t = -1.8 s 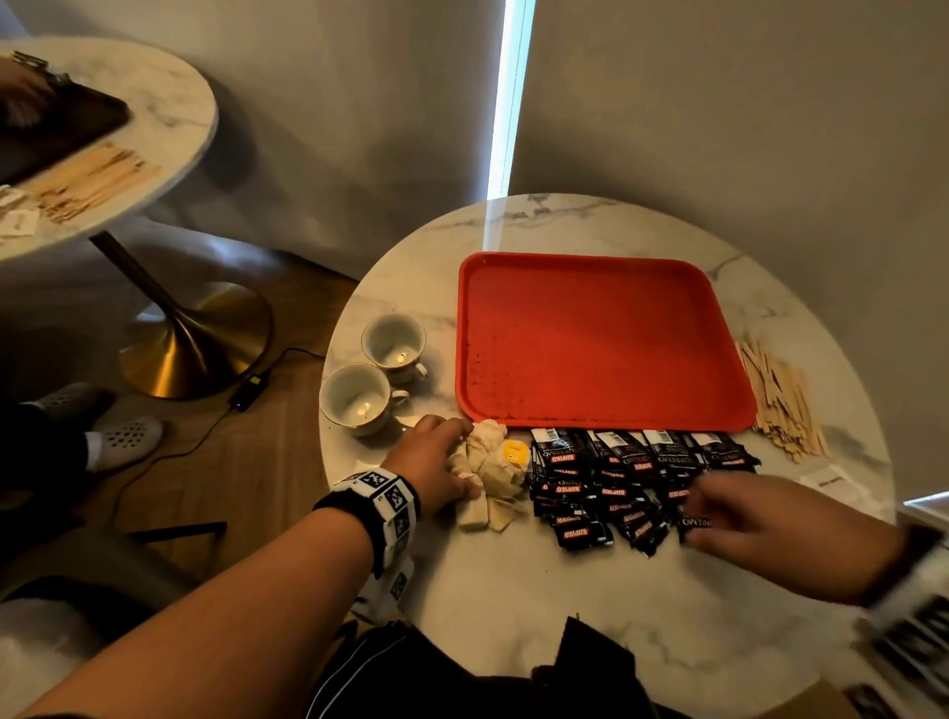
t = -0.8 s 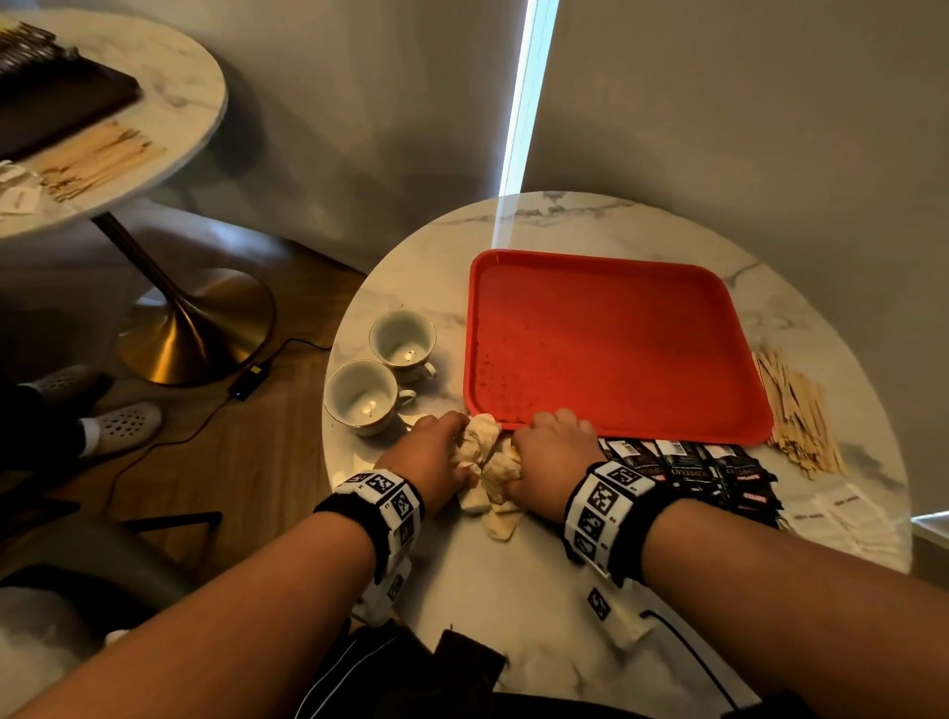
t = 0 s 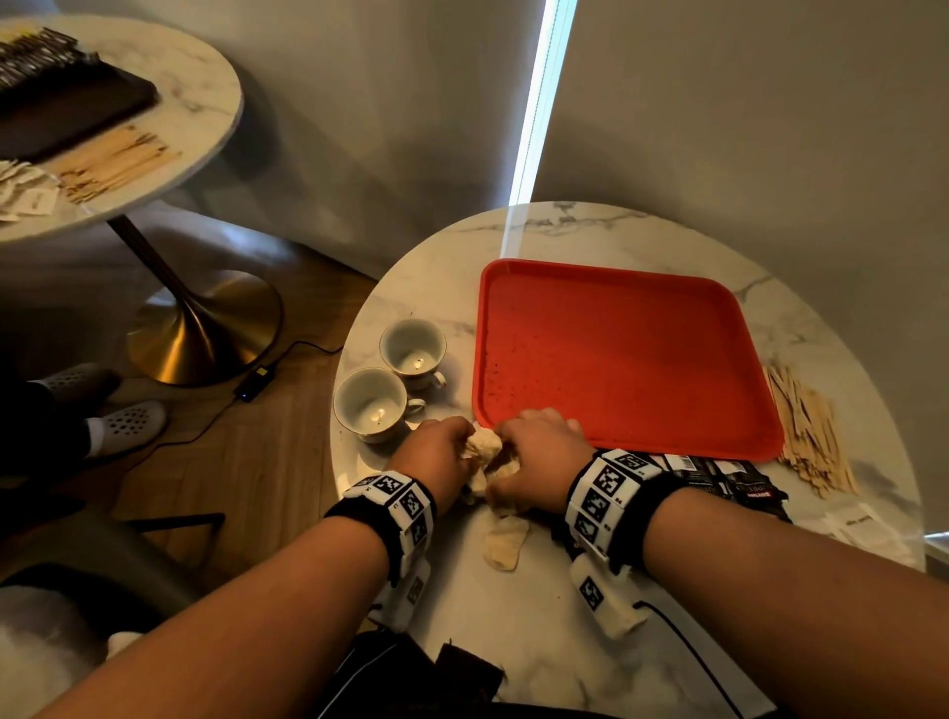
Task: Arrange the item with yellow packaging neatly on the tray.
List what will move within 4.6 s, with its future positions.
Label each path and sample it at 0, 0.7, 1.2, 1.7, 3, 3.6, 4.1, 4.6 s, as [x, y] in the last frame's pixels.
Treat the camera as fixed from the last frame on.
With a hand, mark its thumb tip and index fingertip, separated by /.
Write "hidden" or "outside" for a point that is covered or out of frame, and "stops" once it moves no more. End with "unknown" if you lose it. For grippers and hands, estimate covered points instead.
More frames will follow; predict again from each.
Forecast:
bunch of cream tea bags: [485, 454] [514, 391] [554, 346] [560, 349] [640, 235] [548, 282] [535, 297] [531, 294]
left hand: [471, 459]/[475, 432] [505, 412]/[510, 381] [548, 363]/[533, 323] [549, 345]/[543, 329] [659, 266]/[683, 269] [564, 288]/[570, 294] [554, 299]/[558, 300] [542, 305]/[554, 302]
right hand: [485, 488]/[495, 444] [500, 444]/[512, 373] [550, 389]/[561, 338] [549, 366]/[557, 327] [618, 291]/[630, 269] [622, 445]/[605, 439] [625, 468]/[610, 457] [588, 286]/[597, 276]

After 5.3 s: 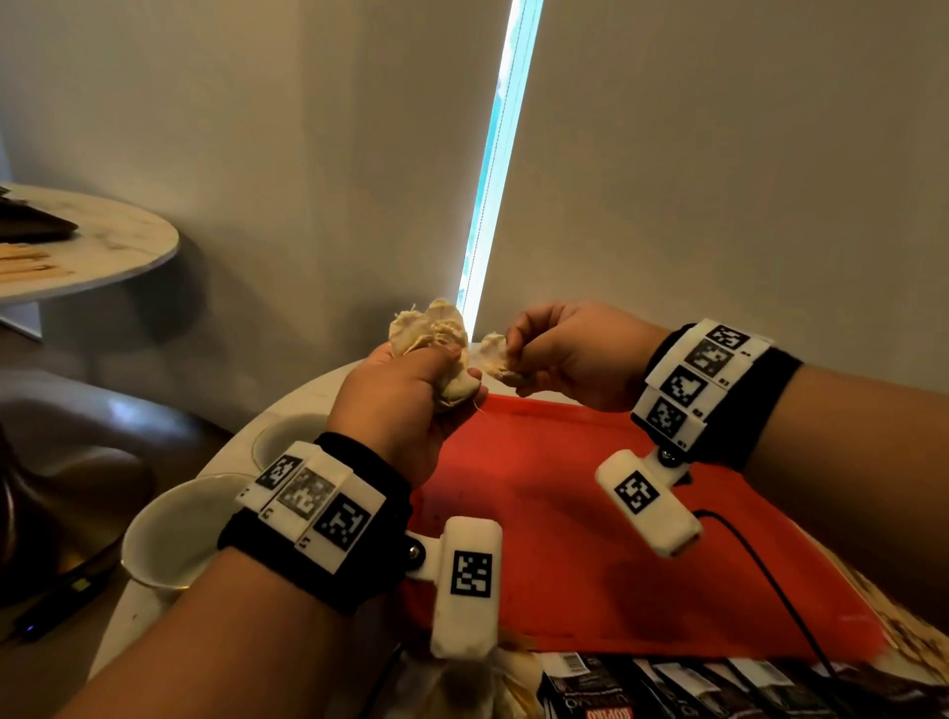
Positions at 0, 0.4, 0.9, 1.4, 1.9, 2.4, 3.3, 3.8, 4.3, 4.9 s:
bunch of cream tea bags: [433, 341] [373, 287] [384, 297] [387, 299] [423, 326] [451, 345] [410, 331] [375, 319] [379, 318] [384, 320]
cream tea bag: [492, 356] [468, 431] [445, 404] [439, 402] hidden hidden [444, 415] [444, 415] hidden hidden
cream tea bag: hidden hidden hidden hidden hidden hidden [490, 354] [487, 362] [440, 418] [440, 411]
left hand: [454, 344]/[452, 332] [390, 289]/[377, 274] [397, 300]/[384, 282] [402, 304]/[386, 289] [442, 325]/[440, 317] [462, 348]/[468, 332] [428, 343]/[420, 332] [378, 328]/[392, 321] [370, 328]/[382, 306] [391, 324]/[399, 309]
right hand: [521, 374]/[513, 356] [490, 418]/[464, 411] [461, 405]/[447, 391] [454, 420]/[441, 415] [473, 326]/[478, 340] [475, 373]/[475, 339] [518, 370]/[495, 352] [511, 380]/[489, 362] [455, 412]/[449, 406] [456, 415]/[451, 408]

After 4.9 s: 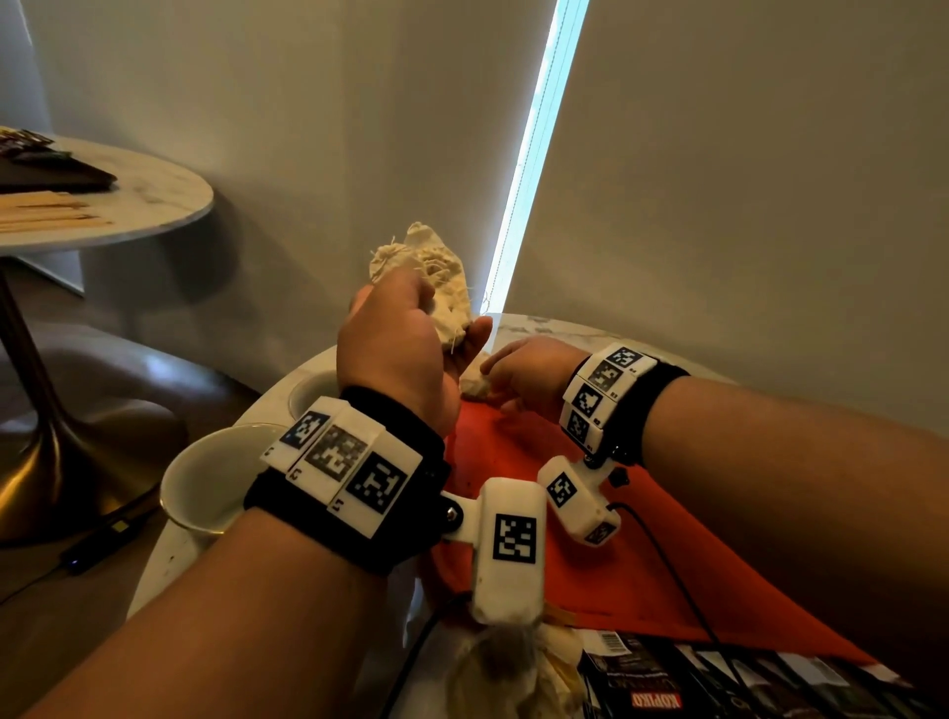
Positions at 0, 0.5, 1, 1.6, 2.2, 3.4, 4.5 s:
bunch of cream tea bags: [427, 276] [505, 303] [520, 325] [515, 327] [446, 274] [441, 268] [485, 299]
cream tea bag: hidden hidden [535, 287] [555, 288] [552, 308] [476, 379] hidden
left hand: [435, 279]/[444, 265] [503, 305]/[517, 309] [522, 319]/[524, 314] [517, 326]/[521, 319] [448, 267]/[436, 257] [439, 264]/[432, 250] [495, 291]/[493, 286]
right hand: [491, 384]/[484, 377] [555, 263]/[557, 281] [547, 282]/[543, 279] [573, 257]/[563, 255] [574, 287]/[565, 280] [496, 358]/[490, 351] [539, 247]/[554, 266]

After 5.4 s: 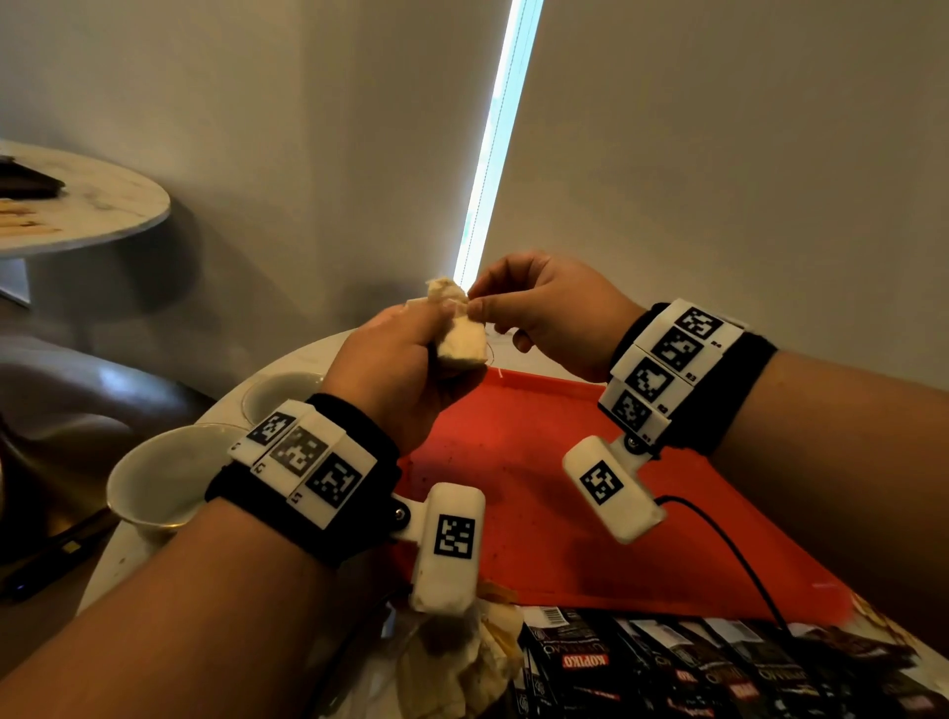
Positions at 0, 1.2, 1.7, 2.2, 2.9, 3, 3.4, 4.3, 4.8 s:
bunch of cream tea bags: [455, 325] [407, 292] [388, 274] [390, 273] [394, 282] [394, 282] [415, 289] [451, 334] [444, 333]
cream tea bag: hidden [490, 328] [445, 382] [427, 383] [425, 386] [424, 385] [434, 386] stops
left hand: [450, 303]/[459, 303] [385, 267]/[391, 273] [363, 251]/[364, 257] [367, 253]/[369, 260] [369, 256]/[373, 261] [366, 258]/[370, 262] [390, 268]/[398, 272] [454, 307]/[457, 305] [449, 315]/[449, 304]
right hand: [466, 310]/[471, 302] [502, 312]/[500, 307] [471, 373]/[453, 368] [449, 369]/[438, 360] [431, 373]/[432, 381] [431, 375]/[432, 385] [459, 334]/[453, 348] [488, 318]/[484, 297] [497, 308]/[495, 300]

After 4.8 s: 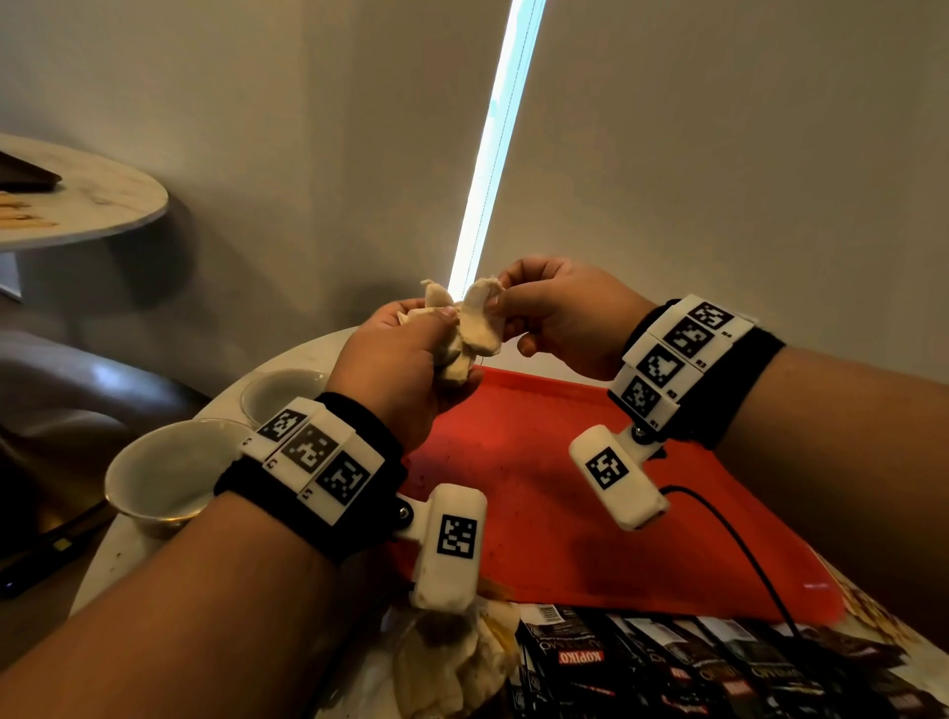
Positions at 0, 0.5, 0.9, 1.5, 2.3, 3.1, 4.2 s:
bunch of cream tea bags: [443, 332] [416, 313] [386, 281] [382, 282] [387, 285] [417, 297] [445, 317]
cream tea bag: [479, 316] [490, 317] [486, 302] [425, 391] [414, 387] [434, 399] [434, 399]
left hand: [449, 313]/[448, 303] [417, 305]/[411, 285] [375, 275]/[351, 247] [373, 273]/[352, 252] [378, 276]/[355, 255] [410, 290]/[401, 271] [433, 307]/[426, 290]
right hand: [497, 307]/[494, 299] [511, 312]/[501, 296] [505, 304]/[502, 292] [445, 400]/[437, 387] [426, 392]/[425, 398] [461, 258]/[462, 286] [474, 270]/[468, 274]

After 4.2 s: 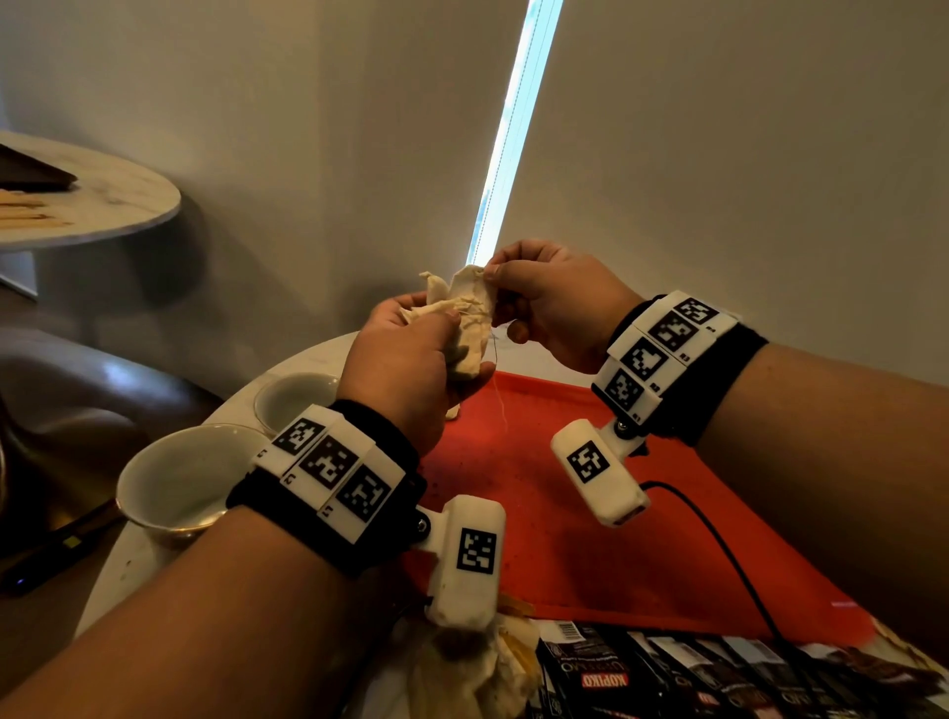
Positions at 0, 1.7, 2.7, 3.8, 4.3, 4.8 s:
bunch of cream tea bags: [461, 322] [397, 281] [419, 302] [437, 314] [433, 319] [437, 325]
cream tea bag: [472, 285] [433, 394] [443, 408] stops
left hand: [450, 311]/[443, 293] [386, 268]/[372, 253] [413, 308]/[405, 273] [451, 305]/[439, 295] [456, 323]/[434, 300] [449, 308]/[449, 307]
right hand: [491, 274]/[485, 277] [459, 379]/[458, 378] [467, 358]/[463, 360] [480, 292]/[476, 295] [472, 306]/[475, 288] [491, 321]/[470, 283]

